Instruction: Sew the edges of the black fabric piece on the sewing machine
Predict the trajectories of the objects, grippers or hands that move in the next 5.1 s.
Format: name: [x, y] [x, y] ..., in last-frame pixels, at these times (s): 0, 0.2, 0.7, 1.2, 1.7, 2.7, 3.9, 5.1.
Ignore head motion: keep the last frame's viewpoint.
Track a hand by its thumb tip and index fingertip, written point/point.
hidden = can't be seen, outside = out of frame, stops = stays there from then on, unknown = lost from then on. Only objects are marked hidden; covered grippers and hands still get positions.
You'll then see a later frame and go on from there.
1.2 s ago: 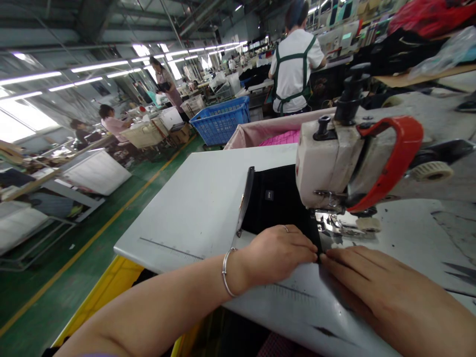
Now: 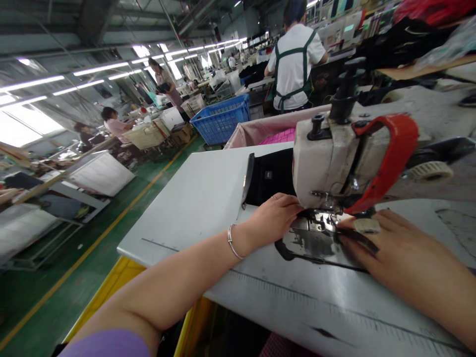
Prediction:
black fabric piece with zipper: [278, 183] [263, 203] [269, 282] [270, 259] [270, 246] [272, 204] [270, 196] [267, 197]
left hand: [299, 216]/[308, 211] [301, 229]/[304, 223] [312, 259]/[318, 240] [328, 293]/[328, 268] [336, 321]/[331, 283] [310, 241]/[313, 231] [310, 225]/[312, 226] [304, 224]/[311, 225]
right hand: [351, 241]/[340, 234] [348, 242]/[344, 236] [348, 258]/[322, 250] [353, 295]/[355, 319] [345, 271]/[324, 267] [347, 242]/[333, 230] [335, 237]/[319, 226] [335, 235]/[314, 226]

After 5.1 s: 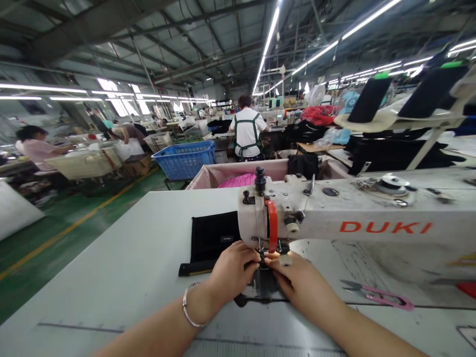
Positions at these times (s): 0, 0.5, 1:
black fabric piece with zipper: [225, 241] outside hidden
left hand: [256, 264]/[261, 265] outside outside

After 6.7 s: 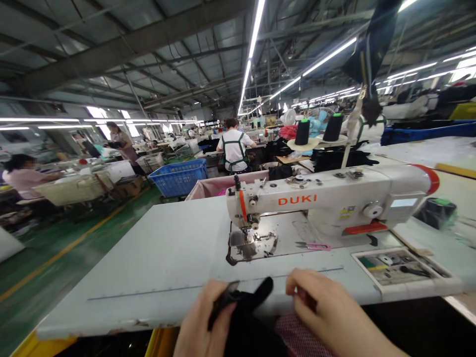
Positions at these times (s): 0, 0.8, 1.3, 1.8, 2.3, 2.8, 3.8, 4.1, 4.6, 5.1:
black fabric piece with zipper: [249, 325] [257, 337] [267, 322] [282, 312] [281, 322] [274, 323] [269, 327] [268, 329] [193, 350] [216, 260]
left hand: [228, 297]/[231, 287] [261, 316]/[254, 301] [257, 307]/[255, 286] [244, 311]/[249, 291] [247, 324]/[248, 290] [254, 299]/[248, 284] [253, 300]/[251, 293] [253, 291]/[253, 288] [229, 285]/[230, 286] [240, 231]/[240, 228]
right hand: [298, 304]/[286, 298] [274, 314]/[275, 312] [269, 306]/[272, 312] [275, 295]/[277, 300] [282, 285]/[280, 284] [280, 293]/[281, 294] [261, 300]/[262, 303] [259, 300]/[264, 301] [244, 312]/[222, 310] [247, 255]/[238, 255]

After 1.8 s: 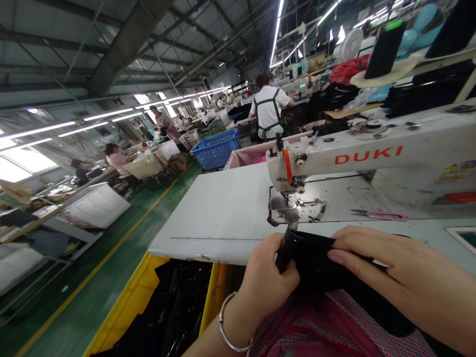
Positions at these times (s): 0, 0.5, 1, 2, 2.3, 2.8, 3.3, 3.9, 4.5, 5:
black fabric piece with zipper: [338, 273] [338, 281] [330, 280] [325, 282] [322, 284] [247, 283] [258, 221] [265, 225] stops
left hand: [292, 265]/[296, 249] [296, 275]/[296, 248] [307, 256]/[298, 242] [306, 257]/[302, 250] [304, 249]/[304, 247] [274, 241]/[275, 243] [280, 196]/[279, 194] [283, 210]/[288, 205] stops
right hand: [332, 256]/[331, 262] [341, 248]/[336, 247] [338, 255]/[337, 256] [314, 258]/[314, 261] [311, 258]/[315, 259] [292, 265]/[270, 260] [288, 219]/[279, 218] [297, 221]/[286, 220] stops

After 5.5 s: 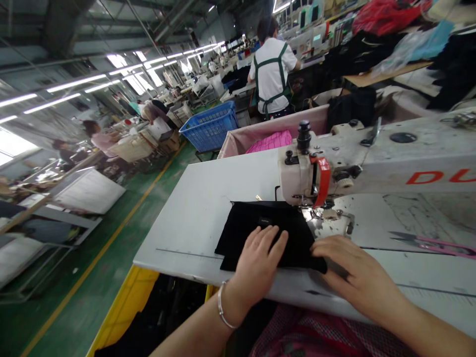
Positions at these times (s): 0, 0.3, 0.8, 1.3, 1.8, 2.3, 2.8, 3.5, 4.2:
black fabric piece with zipper: [268, 235] [264, 237] [265, 235] [266, 235] [267, 236] [268, 236] [267, 235] [264, 222] [266, 223]
left hand: [277, 258]/[286, 234] [238, 250]/[260, 241] [298, 270]/[304, 260] [279, 249]/[284, 246] [307, 270]/[311, 268] [289, 251]/[299, 247] [307, 272]/[314, 254] [298, 252]/[309, 236] [304, 266]/[312, 265]
right hand: [326, 268]/[312, 261] [322, 274]/[303, 268] [329, 221]/[326, 218] [321, 288]/[316, 277] [330, 290]/[311, 285] [336, 291]/[317, 286] [333, 288]/[316, 284] [322, 275]/[307, 269] [327, 278]/[316, 275]

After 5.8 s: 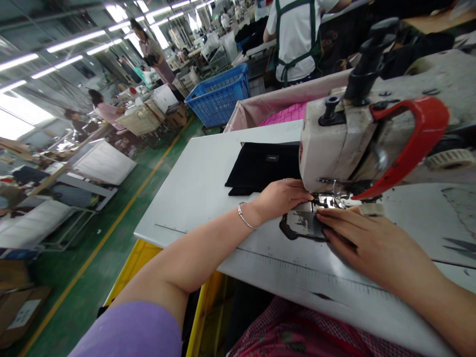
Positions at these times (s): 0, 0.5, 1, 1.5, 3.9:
black fabric piece with zipper: [270, 171] [269, 171] [253, 213] [304, 291] [284, 267]
left hand: [308, 197]/[312, 200] [306, 198]/[312, 201] [302, 199]/[313, 200] [301, 227]/[320, 216] outside
right hand: [328, 233]/[317, 218] [346, 224]/[340, 212] [347, 223]/[347, 218] [345, 239]/[324, 228] outside

